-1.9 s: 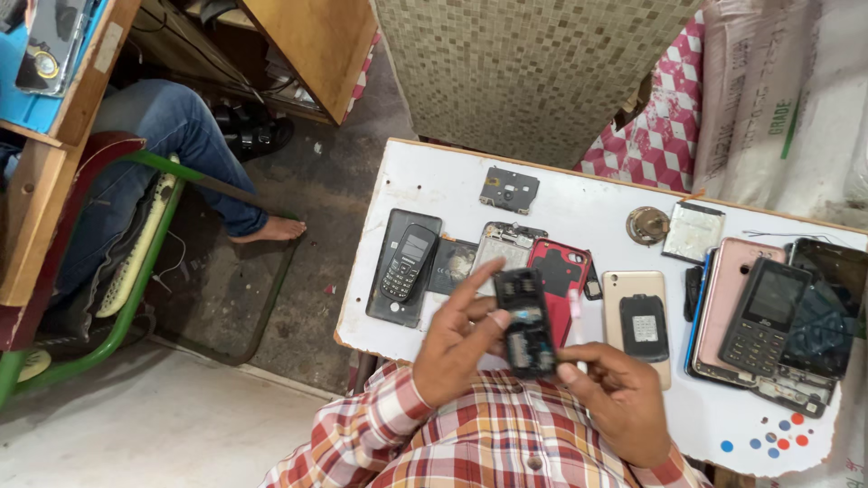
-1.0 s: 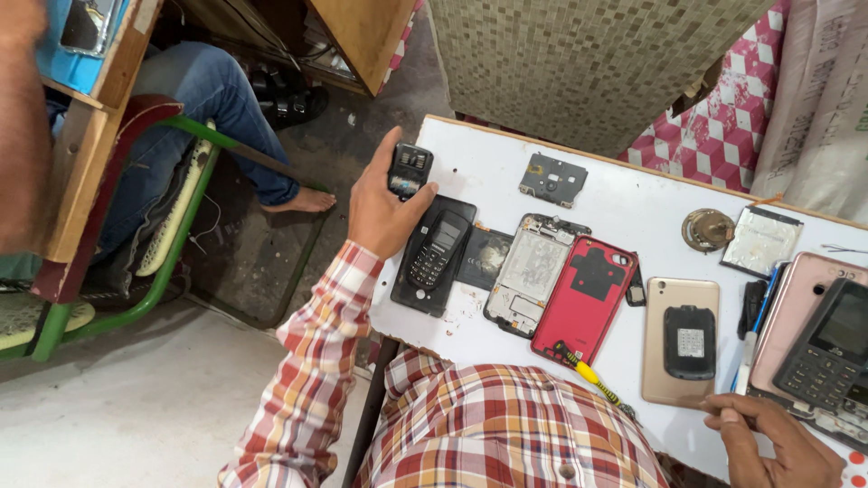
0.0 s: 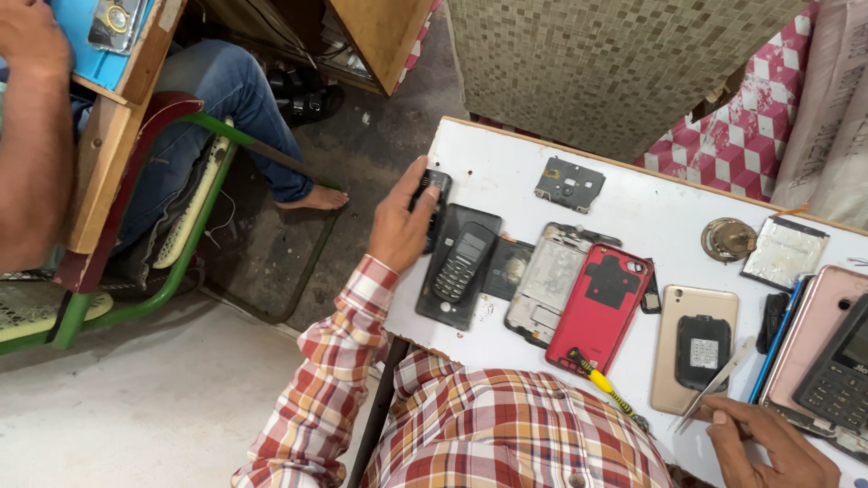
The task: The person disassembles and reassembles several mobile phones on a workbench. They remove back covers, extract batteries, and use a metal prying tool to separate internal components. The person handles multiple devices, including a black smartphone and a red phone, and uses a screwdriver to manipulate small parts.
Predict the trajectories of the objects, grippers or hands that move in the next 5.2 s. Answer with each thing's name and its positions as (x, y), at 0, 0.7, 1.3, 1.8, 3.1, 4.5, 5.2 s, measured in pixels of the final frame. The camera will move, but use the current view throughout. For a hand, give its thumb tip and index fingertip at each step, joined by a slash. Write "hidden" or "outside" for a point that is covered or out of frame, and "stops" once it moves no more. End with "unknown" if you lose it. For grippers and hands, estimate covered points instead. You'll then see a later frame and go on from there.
small black keypad phone: (462, 263) (466, 260) (393, 238) (402, 235) (500, 209) stops
black smartphone back cover: (458, 268) (458, 268) (458, 268) (459, 279) outside (771, 421) (726, 364)
left hand: (432, 191)/(422, 158) (485, 279)/(461, 239) (404, 244)/(383, 214) (425, 251)/(399, 213) (554, 301)/(543, 264) (694, 390)/(713, 390) (611, 338)/(599, 279)
right hand: (717, 414)/(718, 403) (707, 407)/(710, 395) (476, 270)/(500, 222) (496, 259)/(508, 235) outside outside (760, 435)/(793, 411)

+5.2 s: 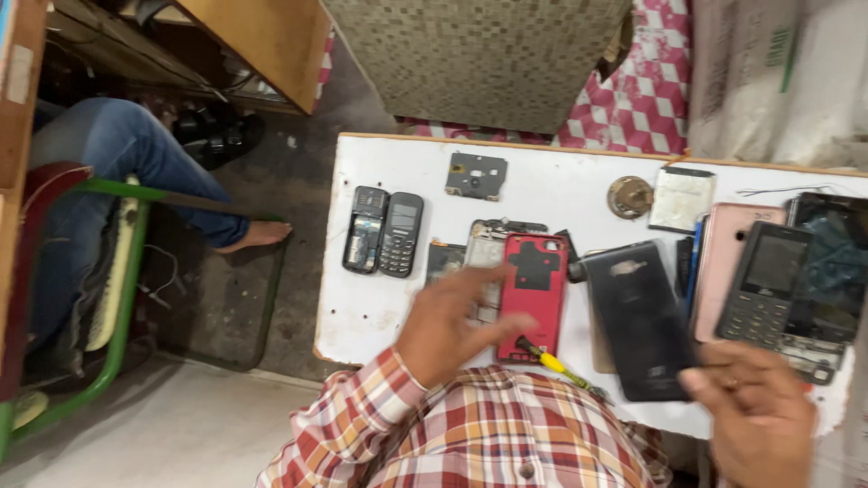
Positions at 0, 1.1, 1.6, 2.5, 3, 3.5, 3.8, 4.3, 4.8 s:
black smartphone back cover: (642, 323) (626, 293) (676, 286) (617, 293) (583, 306) (516, 310) (520, 321) (503, 322) (502, 328)
silver phone midframe: (486, 258) (434, 263) (425, 290) (404, 295) (385, 300) stops
phone midframe with black face and orange sticker: hidden (489, 289) (489, 289) (489, 289) (470, 283) (477, 312) (506, 327) (488, 326) (496, 329)
left hand: (526, 329)/(507, 272) (395, 242)/(396, 216) (427, 259)/(403, 221) (520, 295)/(482, 240) (454, 239)/(455, 215) (464, 248)/(501, 237) (502, 271)/(513, 239) (467, 266)/(509, 231) (474, 310)/(508, 237)
right hand: (694, 376)/(717, 347) (662, 361)/(679, 317) (701, 353)/(726, 317) (645, 362)/(668, 309) (615, 370)/(628, 313) (548, 367)/(557, 316) (511, 388)/(545, 297) (499, 403)/(532, 298) (498, 411)/(525, 298)

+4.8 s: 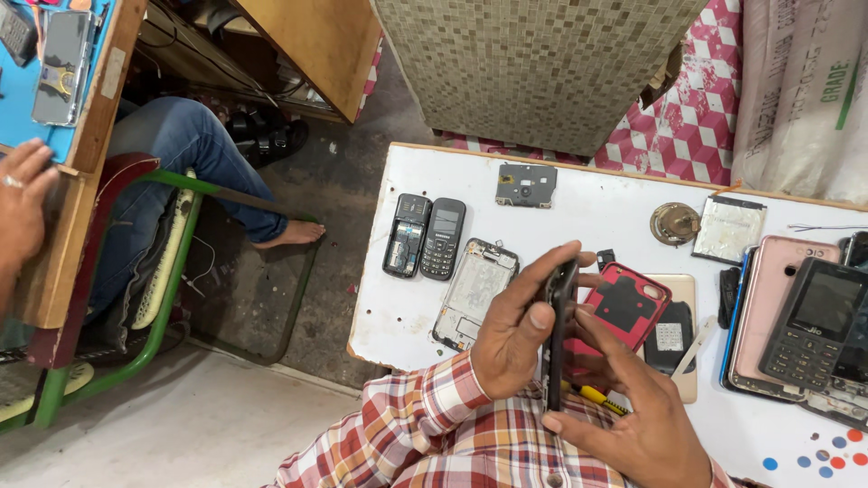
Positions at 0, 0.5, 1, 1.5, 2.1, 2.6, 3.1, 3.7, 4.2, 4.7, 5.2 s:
black smartphone back cover: (559, 333) (560, 334) (538, 314) (568, 291) (574, 323) (533, 336) (559, 307) (591, 292) (613, 318) (581, 321) (558, 339)
phone midframe with black face and orange sticker: (552, 333) (552, 335) (525, 320) (564, 299) (570, 329) (532, 342) (560, 310) (590, 294) (611, 325) (572, 354) (558, 342)
left hand: (542, 310)/(574, 244) (550, 322)/(586, 261) (477, 230)/(525, 219) (485, 245)/(521, 236) (501, 284)/(514, 267) (501, 284)/(519, 271) (530, 294)/(545, 293) (558, 345)/(564, 314) (555, 367)/(556, 355) (550, 337)/(554, 288) (516, 287)/(522, 264)
right hand: (545, 417)/(577, 307) (541, 416)/(586, 309) (523, 448)/(554, 306) (606, 351)/(599, 334) (640, 350)/(637, 318) (581, 388)/(577, 354) (601, 356)/(580, 335) (606, 357)/(599, 330) (620, 353)/(621, 357) (592, 373)/(596, 354) (589, 426)/(583, 375)

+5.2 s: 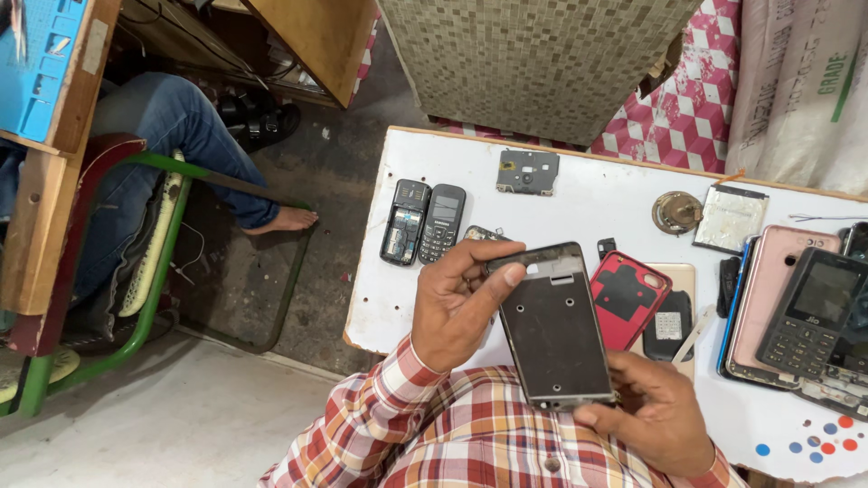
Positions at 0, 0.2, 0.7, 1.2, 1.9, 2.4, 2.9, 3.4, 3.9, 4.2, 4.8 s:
black smartphone back cover: (553, 325) (548, 313) (547, 284) (548, 290) (545, 296) (547, 308) (539, 312) (549, 316) (660, 299) (653, 299) (622, 323)
phone midframe with black face and orange sticker: (553, 328) (548, 314) (547, 285) (544, 295) (536, 308) (537, 321) (532, 319) (533, 325) (509, 318) (500, 315) (499, 320)
left hand: (513, 272)/(519, 250) (501, 250)/(506, 235) (493, 236)/(495, 220) (482, 232)/(500, 211) (471, 251)/(508, 222) (459, 260)/(514, 223) (437, 252)/(512, 212) (480, 288)/(533, 221) (431, 230)/(516, 205) (426, 226)/(511, 208) (457, 221)/(529, 246)
right hand: (583, 411)/(577, 362) (589, 402)/(589, 349) (598, 363)/(591, 346) (584, 362)/(600, 331) (597, 370)/(610, 341) (596, 382)/(611, 355) (590, 387)/(601, 367) (562, 398)/(581, 322) (694, 366)/(643, 288) (683, 367)/(637, 288) (594, 402)/(632, 307)

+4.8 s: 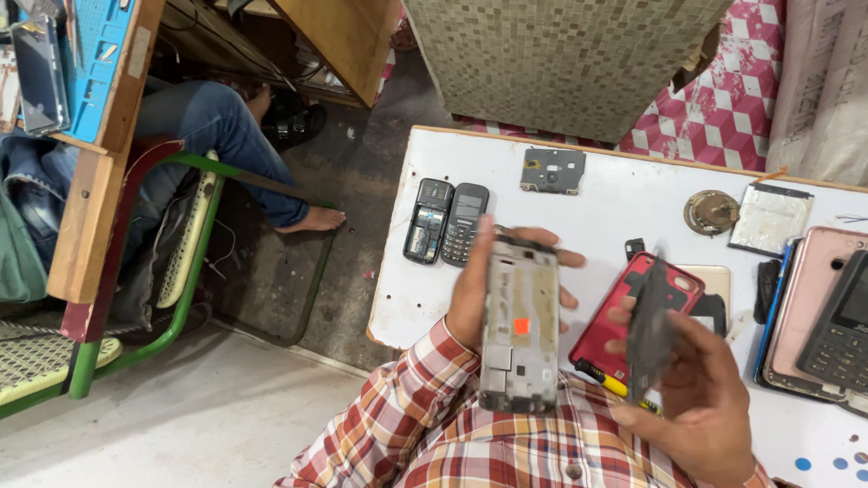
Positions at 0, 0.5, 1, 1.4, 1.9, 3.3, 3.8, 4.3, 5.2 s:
black smartphone back cover: (650, 329) (553, 388) (536, 367) (680, 385) (620, 383) (625, 335) (663, 375) (600, 294) (592, 333)
phone midframe with black face and orange sticker: (521, 323) (561, 318) (596, 345) (634, 375) (596, 381) (617, 346) (660, 383) (597, 300) (586, 339)
left hand: (480, 222)/(553, 248) (581, 266)/(598, 314) (598, 290)/(609, 312) (570, 417)/(589, 294) (579, 456)/(614, 327) (603, 376)/(600, 281) (600, 385)/(622, 348) (508, 272)/(525, 251) (532, 296)/(542, 286)
right hand: (619, 410)/(661, 313) (586, 404)/(562, 341) (578, 388)/(554, 330) (609, 384)/(644, 302) (604, 393)/(644, 308) (609, 361)/(608, 318) (624, 377)/(611, 346) (659, 355)/(644, 343) (645, 359)/(648, 344)

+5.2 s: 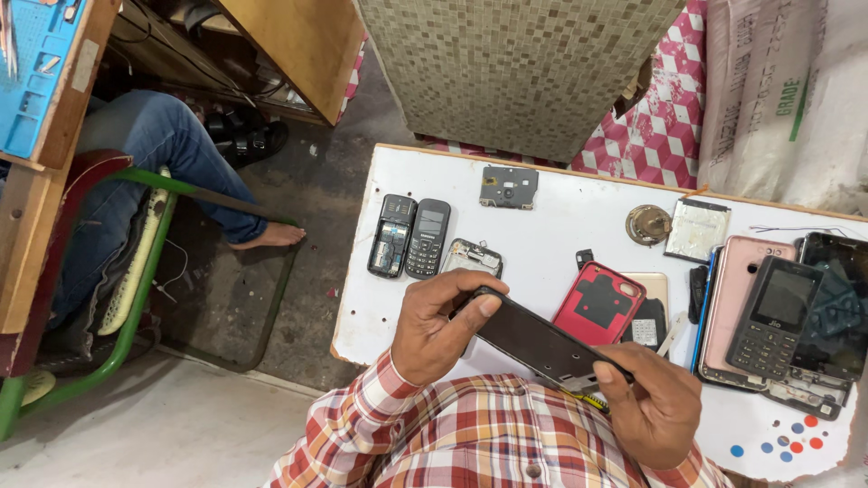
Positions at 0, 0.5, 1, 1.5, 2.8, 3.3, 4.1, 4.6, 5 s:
black smartphone back cover: (549, 336) (563, 345) (592, 299) (576, 352) (594, 338) (560, 284) (570, 316) (580, 302) (553, 292)
phone midframe with black face and orange sticker: (544, 342) (557, 352) (590, 306) (575, 355) (594, 343) (560, 285) (566, 318) (576, 303) (545, 292)
left hand: (493, 302)/(502, 292) (537, 330)/(542, 305) (533, 326)/(538, 313) (515, 348)/(514, 327) (504, 347)/(507, 338) (478, 304)/(485, 322) (524, 336)/(516, 299) (562, 348)/(537, 279) (530, 322)/(567, 311)
right hand: (597, 359)/(600, 345) (587, 357)/(591, 349) (613, 324)/(623, 290) (594, 364)/(601, 341) (641, 293)/(625, 284) (631, 319)/(604, 339) (637, 321)/(619, 322) (587, 320)/(591, 336) (579, 336)/(571, 320)

